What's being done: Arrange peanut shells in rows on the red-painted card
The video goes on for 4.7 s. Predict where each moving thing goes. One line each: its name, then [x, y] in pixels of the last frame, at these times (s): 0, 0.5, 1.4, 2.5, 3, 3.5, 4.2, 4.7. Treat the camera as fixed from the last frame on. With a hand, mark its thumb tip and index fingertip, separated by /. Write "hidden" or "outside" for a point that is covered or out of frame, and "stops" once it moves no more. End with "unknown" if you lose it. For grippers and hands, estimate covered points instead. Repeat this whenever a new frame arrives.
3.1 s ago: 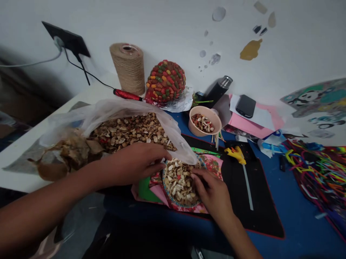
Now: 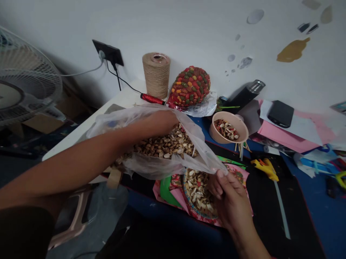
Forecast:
white plastic bag of peanut shells: [161, 145] [162, 154] [164, 145] [167, 146] [167, 147] [165, 146] [158, 143] [159, 144]
left hand: [175, 125]/[174, 127] [180, 142]/[180, 143] unknown
right hand: [218, 170]/[217, 185] [216, 168]/[214, 176] [219, 169]/[214, 177] [219, 170]/[216, 182] [219, 172]/[215, 183] [217, 172]/[211, 180] [213, 172]/[211, 183] [213, 172]/[214, 187]

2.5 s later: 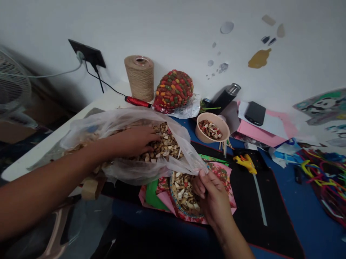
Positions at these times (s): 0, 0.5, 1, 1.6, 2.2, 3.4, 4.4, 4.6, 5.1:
white plastic bag of peanut shells: [151, 149] [151, 150] [149, 149] [141, 147] [143, 148] [145, 151] [148, 151] [144, 145] [142, 146]

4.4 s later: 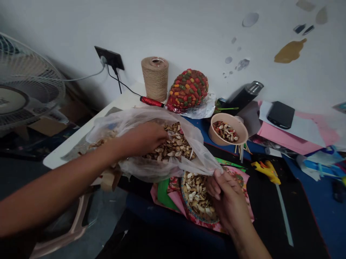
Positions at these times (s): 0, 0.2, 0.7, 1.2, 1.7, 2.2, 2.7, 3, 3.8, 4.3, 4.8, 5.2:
white plastic bag of peanut shells: [161, 150] [157, 144] [155, 145] [155, 145] [154, 132] [151, 141] [154, 135] [157, 147] [156, 145] [159, 140] [151, 134] [152, 135]
left hand: [164, 139]/[168, 141] [156, 123]/[160, 121] [165, 125]/[164, 126] [165, 127]/[163, 126] [176, 157]/[174, 157] [192, 187]/[193, 188] [162, 155]/[168, 155] [161, 133]/[164, 132] [164, 130]/[169, 128] [157, 149]/[157, 154] unknown
right hand: [215, 169]/[216, 185] [214, 170]/[215, 185] [210, 170]/[208, 182] [212, 171]/[208, 179] [213, 169]/[211, 178] [219, 170]/[219, 183] [215, 171]/[215, 186] [217, 172]/[219, 186] [218, 173]/[220, 188] [216, 172]/[217, 188] [212, 182]/[212, 198] [212, 181]/[212, 195]

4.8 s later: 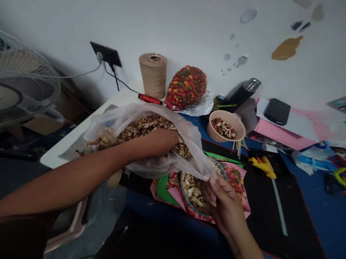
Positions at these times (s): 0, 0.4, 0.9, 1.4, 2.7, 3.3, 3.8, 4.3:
white plastic bag of peanut shells: [150, 131] [152, 132] [149, 131] [149, 135] [156, 144] [152, 132] [153, 136] [148, 135]
peanut shell: hidden hidden hidden hidden hidden hidden [169, 139] [180, 179]

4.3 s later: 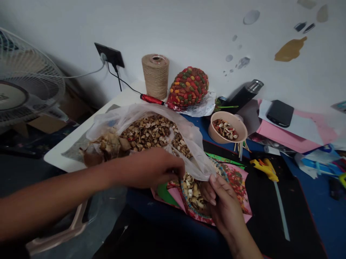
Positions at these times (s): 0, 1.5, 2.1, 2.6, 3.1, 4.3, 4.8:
white plastic bag of peanut shells: [149, 135] [152, 139] [143, 133] [146, 141] [149, 131] [145, 131] [141, 129]
left hand: [175, 176]/[180, 178] [165, 120]/[162, 124] [146, 180]/[147, 187] [125, 129]/[119, 105] [137, 100]/[145, 99] [124, 110]/[136, 102] [111, 103]/[117, 97]
right hand: [210, 175]/[208, 187] [204, 164]/[200, 171] [156, 184]/[157, 155] [145, 186]/[151, 193] [149, 187]/[153, 193] [134, 157]/[131, 155] [138, 147]/[135, 145]

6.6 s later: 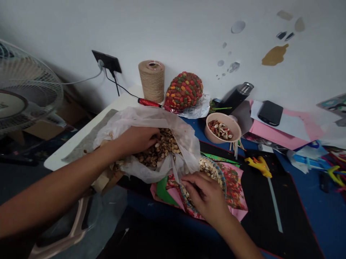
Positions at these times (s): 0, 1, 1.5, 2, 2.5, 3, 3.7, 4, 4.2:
white plastic bag of peanut shells: [151, 148] [148, 138] [147, 144] [152, 143] [154, 144] [155, 144] [154, 146] [151, 142] [151, 144]
peanut shell: hidden hidden hidden hidden hidden [151, 144] [147, 136] [175, 183] hidden
left hand: [156, 139]/[156, 139] [173, 164]/[175, 166] [191, 228]/[189, 226] unknown
right hand: [186, 181]/[180, 182] [188, 174]/[187, 176] [189, 174]/[189, 176] [198, 163]/[200, 168] [197, 164]/[200, 170] [196, 165]/[199, 172] [197, 167]/[199, 174] [197, 165]/[199, 172] [196, 163]/[197, 169]

